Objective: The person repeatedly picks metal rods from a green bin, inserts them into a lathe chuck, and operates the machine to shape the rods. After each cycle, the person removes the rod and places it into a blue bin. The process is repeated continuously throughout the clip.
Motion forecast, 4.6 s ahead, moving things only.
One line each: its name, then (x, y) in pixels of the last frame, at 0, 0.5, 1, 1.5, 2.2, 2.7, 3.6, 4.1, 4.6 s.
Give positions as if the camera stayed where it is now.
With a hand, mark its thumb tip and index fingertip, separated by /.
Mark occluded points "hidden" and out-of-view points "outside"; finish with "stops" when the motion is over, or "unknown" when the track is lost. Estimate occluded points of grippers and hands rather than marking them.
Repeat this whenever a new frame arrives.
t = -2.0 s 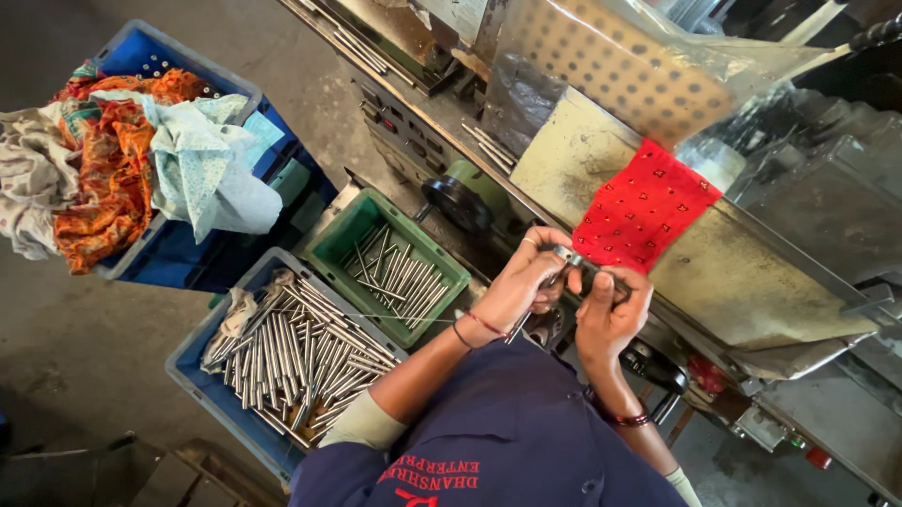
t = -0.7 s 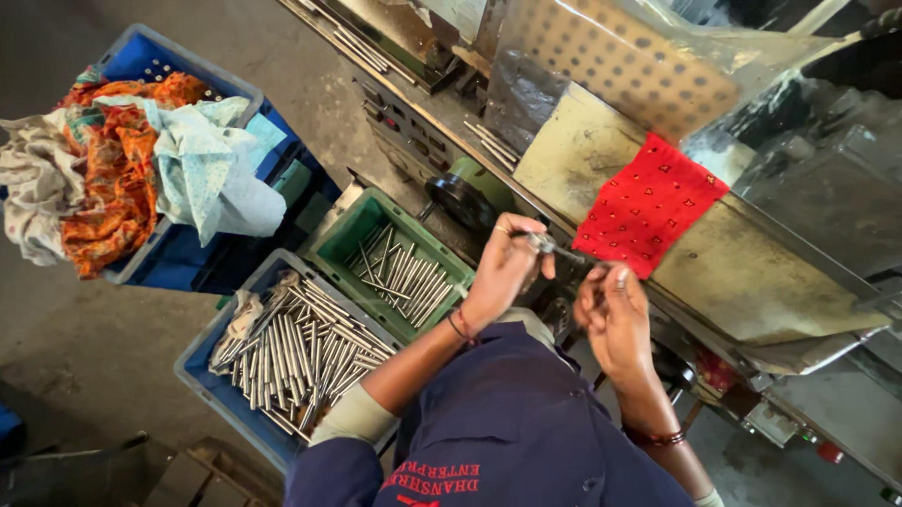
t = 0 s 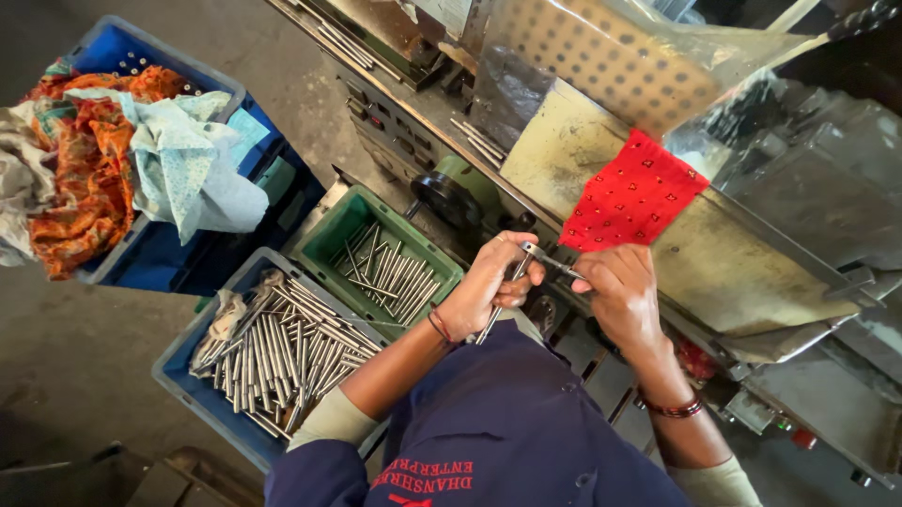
steel rod: (503, 296) (499, 290) (527, 256) (537, 242) (494, 237) (384, 207) (623, 230) (847, 145) (833, 115)
metal driving dog clamp: (543, 255) (535, 243) (539, 245) (548, 232) (460, 176) (324, 171) (638, 180) (857, 142) (846, 110)
left hand: (520, 248)/(531, 240) (517, 244)/(524, 228) (565, 247)/(547, 240) (571, 227)/(558, 226) (468, 161)/(477, 174) (320, 158)/(334, 165) (654, 181)/(644, 177) (867, 154)/(852, 123) (845, 118)/(856, 100)
right hand: (576, 275)/(581, 272) (574, 262)/(579, 259) (579, 251)/(587, 257) (599, 241)/(594, 241) (502, 295)/(497, 277) (557, 277)/(560, 269) (868, 293)/(852, 297) outside outside

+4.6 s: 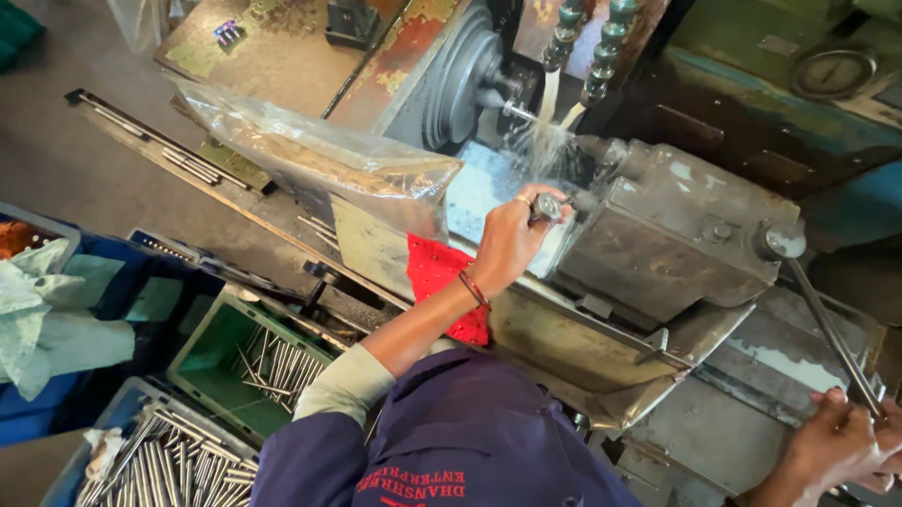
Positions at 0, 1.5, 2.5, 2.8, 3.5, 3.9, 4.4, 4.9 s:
steel rod: (540, 213) (530, 181) (527, 138) (526, 125) (529, 123) (536, 118) stops
metal driving dog clamp: (550, 207) (502, 149) (495, 126) (506, 108) stops
metal driving dog clamp: (507, 108) (507, 108) (496, 118) stops
tailstock lever: (832, 335) (829, 331) (823, 322) (820, 313) (818, 307) (818, 309) (816, 329) (820, 327)
left hand: (552, 214)/(555, 197) (516, 133)/(523, 131) (513, 102)/(517, 106) (516, 97)/(514, 102) (515, 95)/(514, 102) (511, 92)/(513, 97) stops
right hand: (828, 410)/(820, 414) (823, 370)/(808, 373) (793, 346)/(789, 369) (789, 333)/(786, 356) (790, 336)/(787, 361) (791, 336)/(789, 362) (795, 368)/(794, 396) (801, 361)/(791, 385)

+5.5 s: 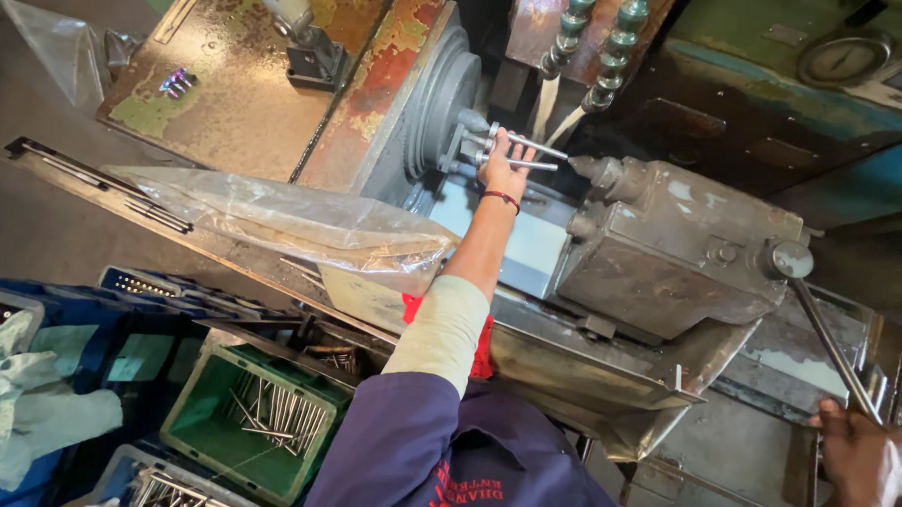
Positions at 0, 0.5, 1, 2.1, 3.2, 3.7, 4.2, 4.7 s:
steel rod: (524, 163) (524, 163) (502, 181) (324, 442) hidden hidden (255, 450) (263, 458)
metal driving dog clamp: (482, 158) (482, 158) (467, 169) (335, 433) (279, 479) (280, 459) (249, 455) (264, 455)
left hand: (501, 123)/(503, 120) (500, 125)/(503, 121) (481, 147)/(483, 139) (332, 447)/(323, 429) (259, 496)/(260, 474) (269, 442)/(281, 432) (254, 449)/(249, 441) (264, 457)/(250, 446)
right hand: (823, 392)/(817, 415) (837, 393)/(836, 406) (680, 437)/(652, 433) (379, 421)/(367, 431) (318, 451)/(315, 466) (277, 447)/(293, 441) (283, 453)/(282, 449) (301, 436)/(298, 452)

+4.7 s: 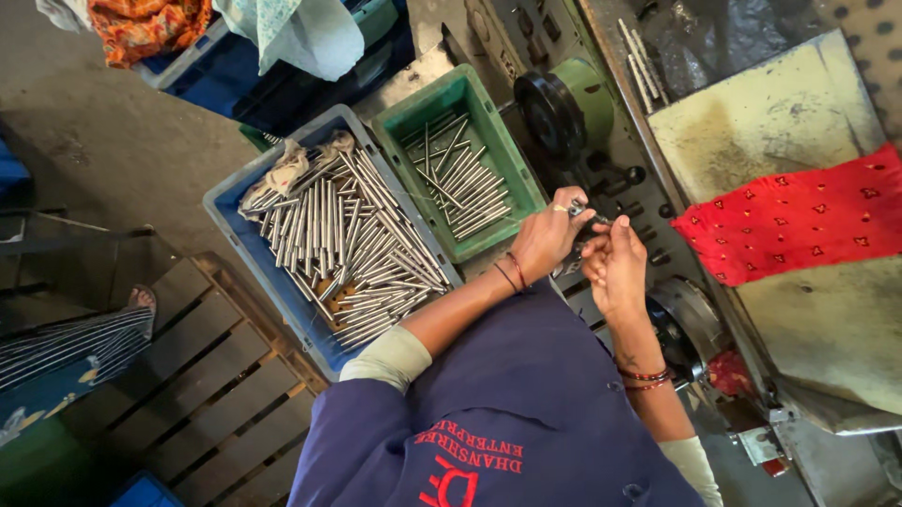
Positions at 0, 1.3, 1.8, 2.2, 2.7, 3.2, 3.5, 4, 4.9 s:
metal driving dog clamp: (585, 213) (659, 230) (657, 250) (649, 256) (638, 253) (653, 290) (652, 273) (641, 262) (639, 258)
left hand: (590, 214)/(579, 195) (502, 177)/(492, 163) (360, 106)/(372, 108) unknown
right hand: (627, 220)/(600, 231) (686, 236)/(682, 244) (683, 255)/(677, 265) (671, 264)/(666, 272) (663, 254)/(660, 262) (677, 289)/(673, 298) (674, 273)/(671, 283) (663, 261)/(660, 271) (660, 255)/(659, 266)

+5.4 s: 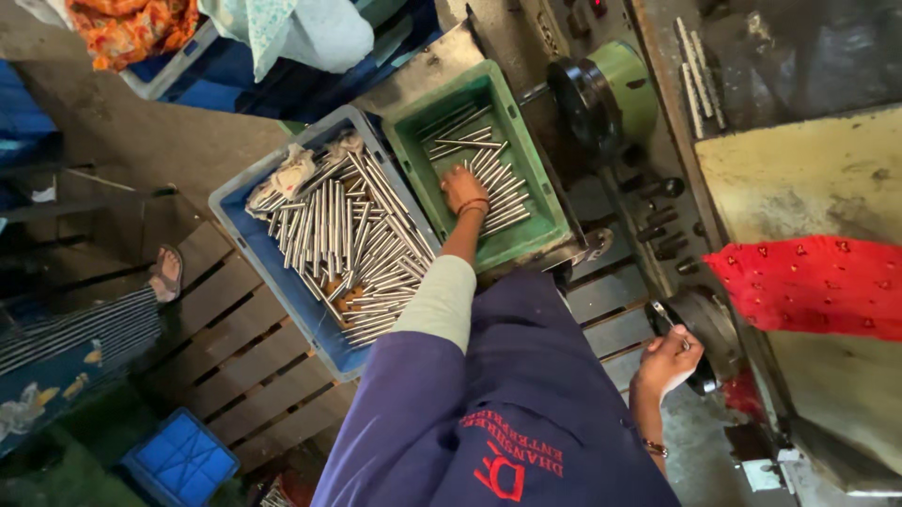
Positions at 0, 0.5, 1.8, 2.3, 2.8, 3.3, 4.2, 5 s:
left hand: (466, 169)/(457, 160) (507, 158)/(498, 161) (463, 175)/(462, 156) (507, 184)/(513, 172) (509, 155)/(512, 128) (500, 152)/(505, 132) (463, 132)/(460, 124) (478, 126)/(459, 117)

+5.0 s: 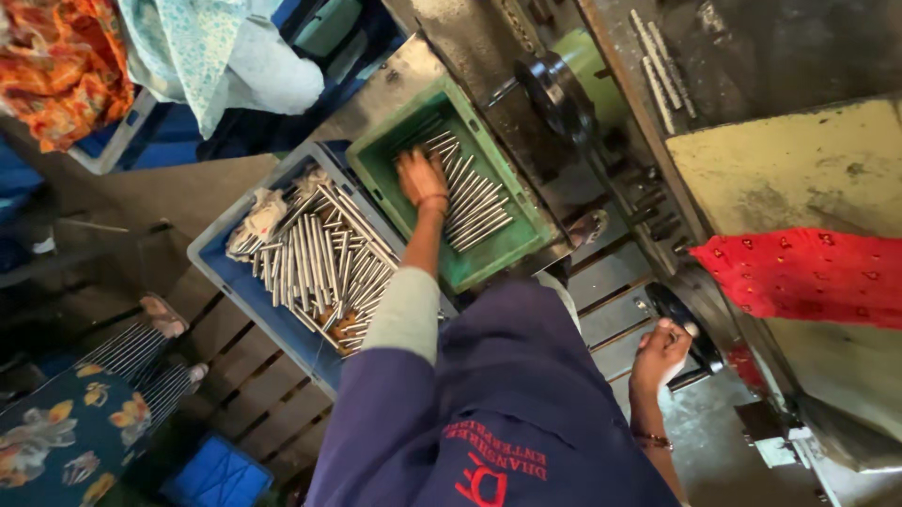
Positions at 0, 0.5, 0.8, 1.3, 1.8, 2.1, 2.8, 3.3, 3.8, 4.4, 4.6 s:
steel rod: hidden hidden hidden hidden hidden hidden (378, 278) (633, 476) outside (705, 479) (738, 484)
metal driving dog clamp: (645, 308) (652, 315) (646, 320) (645, 334) (630, 334) (627, 340) (666, 346) (717, 446) outside (744, 463) (826, 480)
left hand: (442, 144)/(422, 138) (433, 161)/(439, 143) (443, 172)/(449, 163) (439, 182)/(442, 176) (350, 271)/(331, 266) (336, 271)/(332, 269) (374, 279)/(382, 253) (693, 475)/(739, 431) outside/(686, 500) (728, 456)/(748, 456) (787, 450)/(813, 445)
right hand: (668, 306)/(667, 314) (676, 314)/(674, 322) (668, 320)/(667, 327) (670, 334)/(669, 340) (648, 330)/(651, 334) (647, 341)/(648, 344) (701, 374)/(701, 367) (769, 490)/(751, 458) outside outside/(777, 499) outside

